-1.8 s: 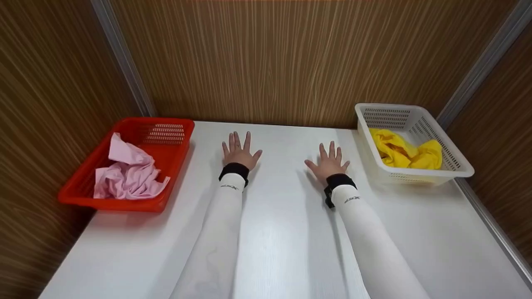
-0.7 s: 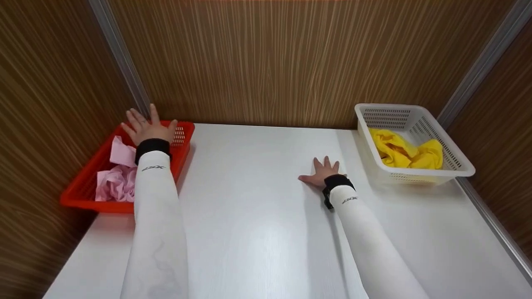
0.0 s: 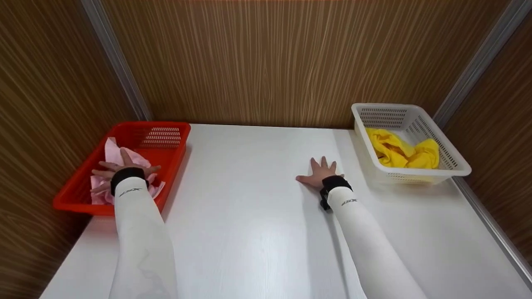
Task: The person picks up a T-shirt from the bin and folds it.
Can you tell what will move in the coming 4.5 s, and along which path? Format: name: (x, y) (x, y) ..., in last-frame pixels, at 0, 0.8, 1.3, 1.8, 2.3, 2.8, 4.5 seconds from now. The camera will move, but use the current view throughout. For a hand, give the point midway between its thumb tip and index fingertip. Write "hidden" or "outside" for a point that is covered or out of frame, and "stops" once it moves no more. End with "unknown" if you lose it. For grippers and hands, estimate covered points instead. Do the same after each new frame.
pink T-shirt: (127, 166) (132, 169) (130, 153) (146, 96) (206, 92) (255, 124) (298, 167)
left hand: (143, 158) (137, 185) (128, 150) (151, 102) (209, 96) (257, 126) (240, 162)

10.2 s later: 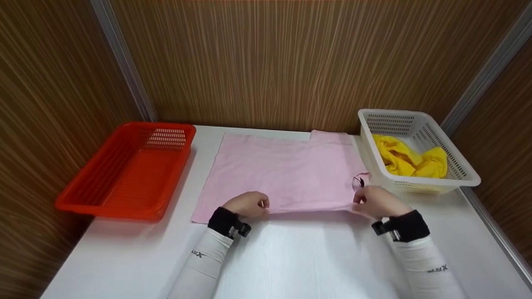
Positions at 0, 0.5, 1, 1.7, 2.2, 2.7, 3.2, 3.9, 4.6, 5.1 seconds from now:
pink T-shirt: (285, 175) (285, 169) (285, 168) (291, 187) (290, 194) (292, 184) (291, 179) (287, 179) (285, 180) (285, 187)
left hand: (271, 208) (266, 189) (262, 196) (218, 220) (213, 225) (219, 187) (223, 170) (239, 181) (232, 182) (227, 187)
right hand: (356, 203) (319, 186) (343, 178) (359, 255) (369, 243) (365, 170) (357, 153) (343, 184) (345, 194) (344, 199)

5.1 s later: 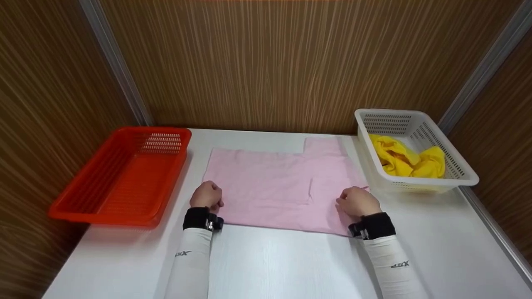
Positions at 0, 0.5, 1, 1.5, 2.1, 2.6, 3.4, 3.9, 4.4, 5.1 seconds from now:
pink T-shirt: (283, 189) (282, 196) (283, 197) (283, 197) (284, 197) (283, 195) (284, 209) stops
left hand: (224, 191) (219, 197) (220, 195) (206, 164) (220, 158) (209, 159) (202, 181) (205, 187) (206, 190) (207, 192)
right hand: (342, 201) (345, 201) (346, 193) (354, 163) (354, 164) (362, 165) (358, 185) (361, 192) (360, 197) (356, 203)

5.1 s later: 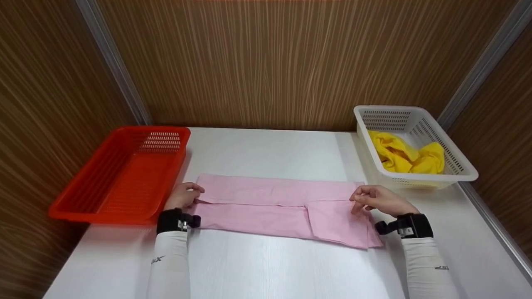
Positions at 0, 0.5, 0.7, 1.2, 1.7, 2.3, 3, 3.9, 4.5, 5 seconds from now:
pink T-shirt: (284, 209) (284, 209) (284, 209) (282, 208) (280, 205) (280, 193) (294, 190) (300, 190) stops
left hand: (206, 190) (204, 192) (206, 184) (225, 192) (225, 195) (231, 195) (262, 216) (298, 228) (295, 238) (295, 254)
right hand: (355, 200) (337, 207) (337, 207) (335, 208) (332, 206) (327, 193) (323, 172) (317, 161) (319, 200) (318, 255)

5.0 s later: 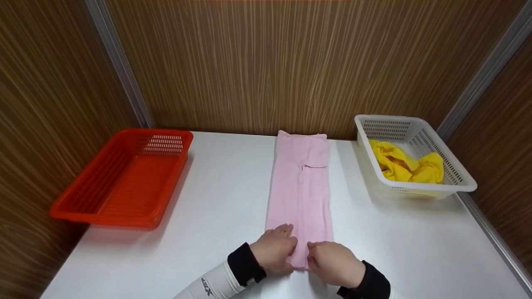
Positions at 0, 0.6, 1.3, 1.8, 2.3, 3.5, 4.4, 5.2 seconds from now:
pink T-shirt: (300, 197) (300, 196) (300, 195) (301, 196) (300, 212) (300, 193) stops
left hand: (295, 260) (302, 248) (299, 248) unknown
right hand: (318, 261) (310, 269) (316, 249) (313, 252) (323, 271) (315, 184) (338, 199) (337, 228)

